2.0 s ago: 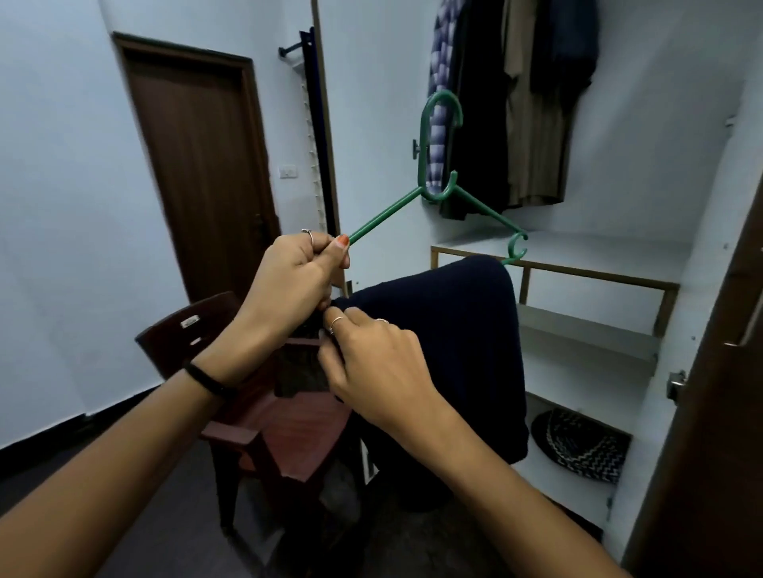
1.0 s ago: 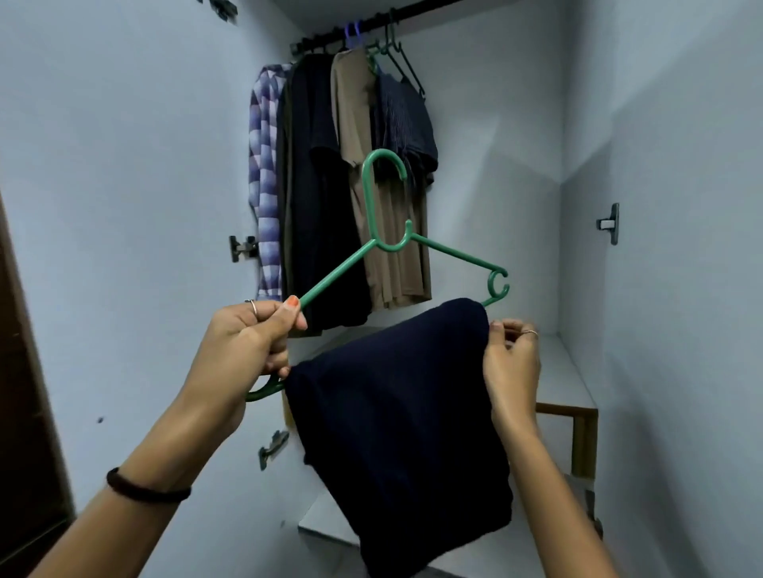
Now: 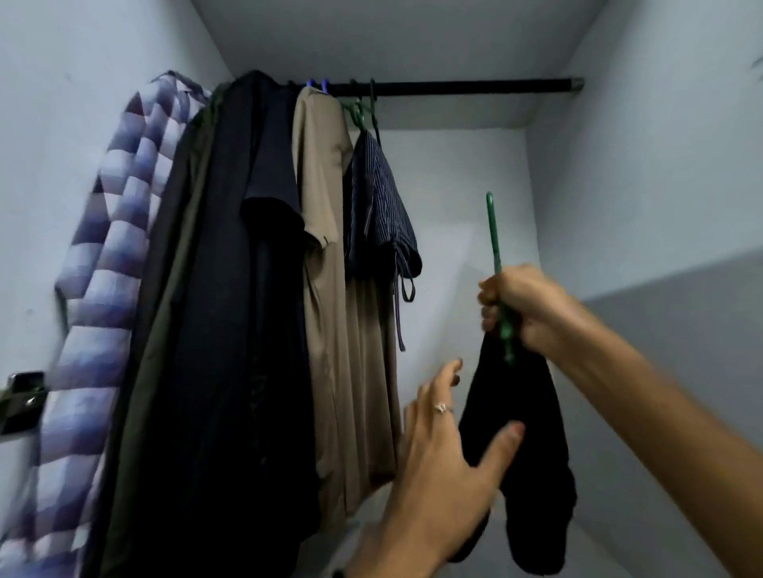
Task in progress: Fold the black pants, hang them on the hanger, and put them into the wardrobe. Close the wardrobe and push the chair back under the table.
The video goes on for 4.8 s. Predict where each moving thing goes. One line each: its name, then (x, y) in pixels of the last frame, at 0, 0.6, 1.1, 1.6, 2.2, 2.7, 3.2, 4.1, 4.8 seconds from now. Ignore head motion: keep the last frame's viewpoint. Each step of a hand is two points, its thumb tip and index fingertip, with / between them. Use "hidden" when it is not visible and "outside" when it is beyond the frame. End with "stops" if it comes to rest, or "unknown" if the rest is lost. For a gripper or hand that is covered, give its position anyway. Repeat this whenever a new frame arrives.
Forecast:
green plastic hanger: (498, 274) (432, 140) (400, 112) (410, 131) (407, 109) (407, 109) (407, 109) hidden hidden
folded black pants: (525, 441) (456, 238) (425, 198) (432, 215) (414, 209) (428, 265) stops
left hand: (524, 422)/(473, 350) (501, 335)/(430, 290) (429, 304)/(408, 270) (431, 297)/(393, 261) (438, 312)/(419, 252) (447, 353)/(428, 284) (377, 367)/(354, 260) unknown
right hand: (486, 290)/(487, 283) (460, 121)/(449, 134) (415, 95)/(407, 106) (428, 112)/(418, 122) (435, 211)/(424, 224) (441, 258)/(439, 254) (420, 346)/(430, 308) unknown

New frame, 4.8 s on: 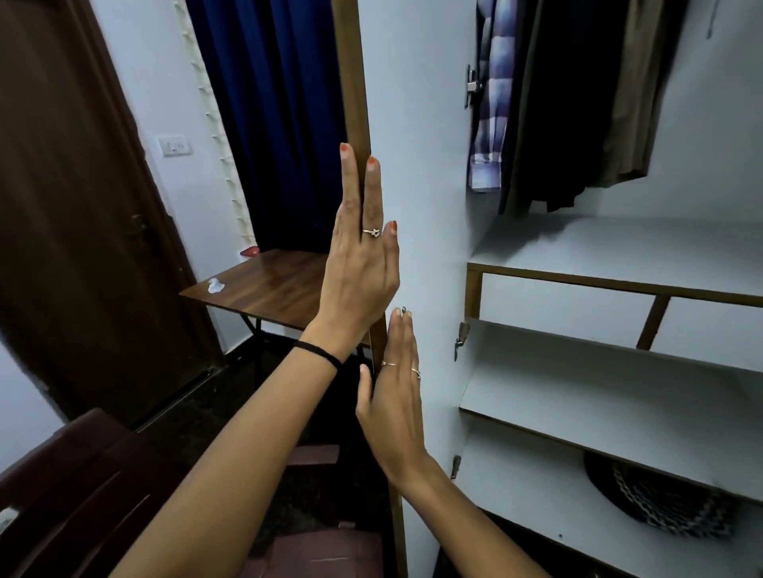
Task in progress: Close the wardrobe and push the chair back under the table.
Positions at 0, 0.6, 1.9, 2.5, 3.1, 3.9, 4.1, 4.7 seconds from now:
wooden wardrobe door without lock: (411, 250) (443, 226) (605, 177) (649, 175) outside stops
left hand: (380, 219)/(353, 166) (448, 221)/(427, 163) (722, 176)/(758, 121) (722, 177)/(754, 125) outside unknown
right hand: (366, 362)/(400, 311) (423, 369)/(458, 314) (678, 279)/(688, 252) (677, 281)/(686, 253) outside unknown

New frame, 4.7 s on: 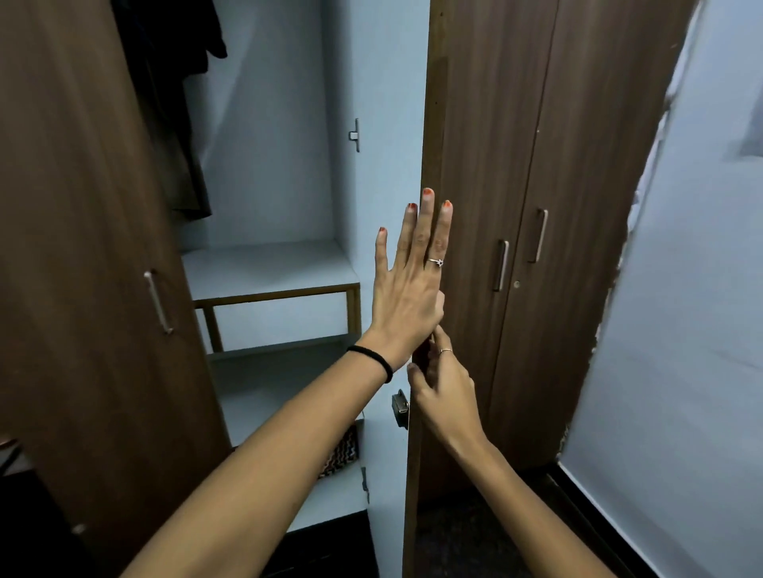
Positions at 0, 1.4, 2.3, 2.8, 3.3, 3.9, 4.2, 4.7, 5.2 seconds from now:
wooden wardrobe door without lock: (89, 286) (89, 286) (19, 214) (38, 234) (37, 233) (41, 230) (40, 228) (55, 237) (55, 237)
wooden wardrobe door with lock: (396, 274) (296, 217) (299, 224) (295, 229) (288, 225) (287, 221) (280, 224) (278, 224) (287, 230)
left hand: (427, 280)/(440, 205) (183, 247)/(153, 193) (188, 244)/(161, 192) (169, 278)/(153, 277) (152, 280)/(161, 294) (150, 274)/(138, 273) (193, 240)/(175, 211) (192, 238)/(178, 213) (166, 255)/(146, 225)
right hand: (411, 363)/(428, 315) (211, 294)/(210, 276) (215, 288)/(210, 274) (215, 285)/(213, 275) (215, 287)/(214, 279) (214, 286)/(210, 274) (217, 284)/(214, 269) (214, 278)/(215, 266) (195, 298)/(204, 266)

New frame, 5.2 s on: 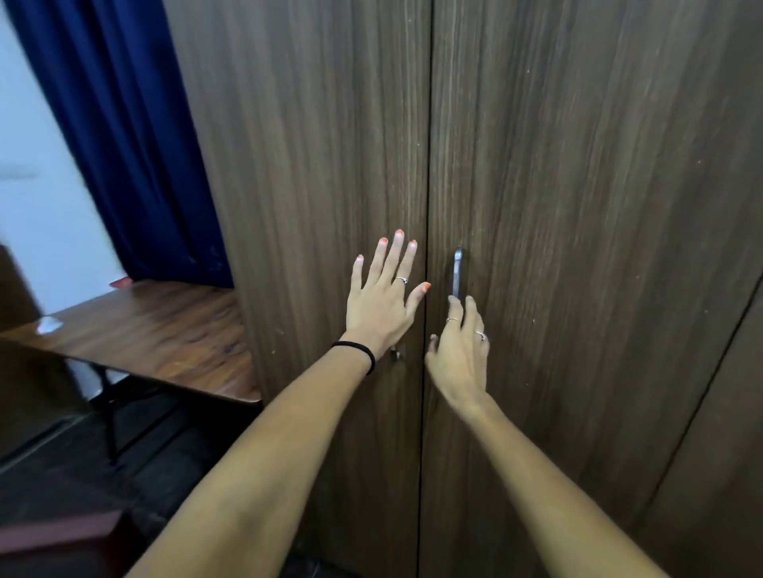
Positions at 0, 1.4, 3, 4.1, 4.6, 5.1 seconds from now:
maroon plastic chair: (66, 546) (66, 546) outside hidden outside outside
left hand: (421, 282)/(406, 240) outside outside unknown
right hand: (436, 338)/(455, 298) outside outside unknown

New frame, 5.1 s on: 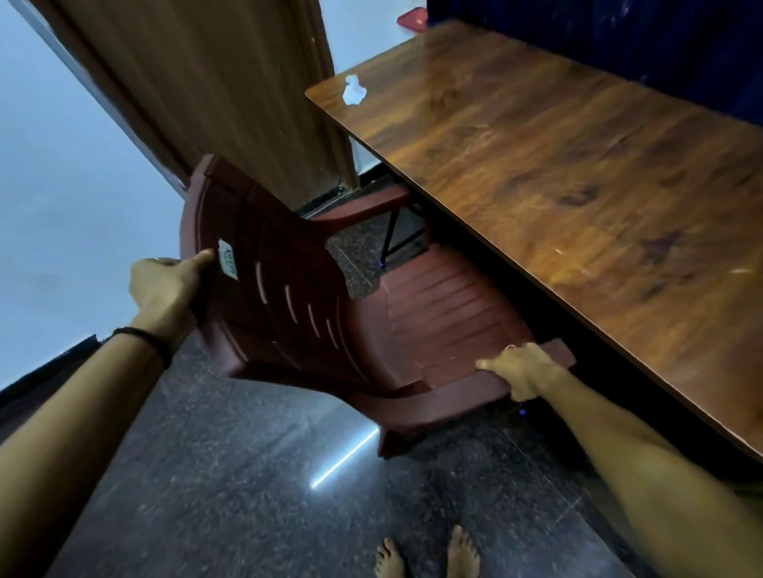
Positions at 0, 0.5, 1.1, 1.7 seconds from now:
maroon plastic chair: (358, 322) (364, 304) (358, 305) (365, 300)
left hand: (219, 245)/(208, 274) (227, 241)/(220, 274) (233, 281)/(228, 303) (251, 291)/(231, 291)
right hand: (514, 388)/(474, 360) (514, 352)/(484, 331) (461, 381)/(437, 349) (447, 378)/(427, 350)

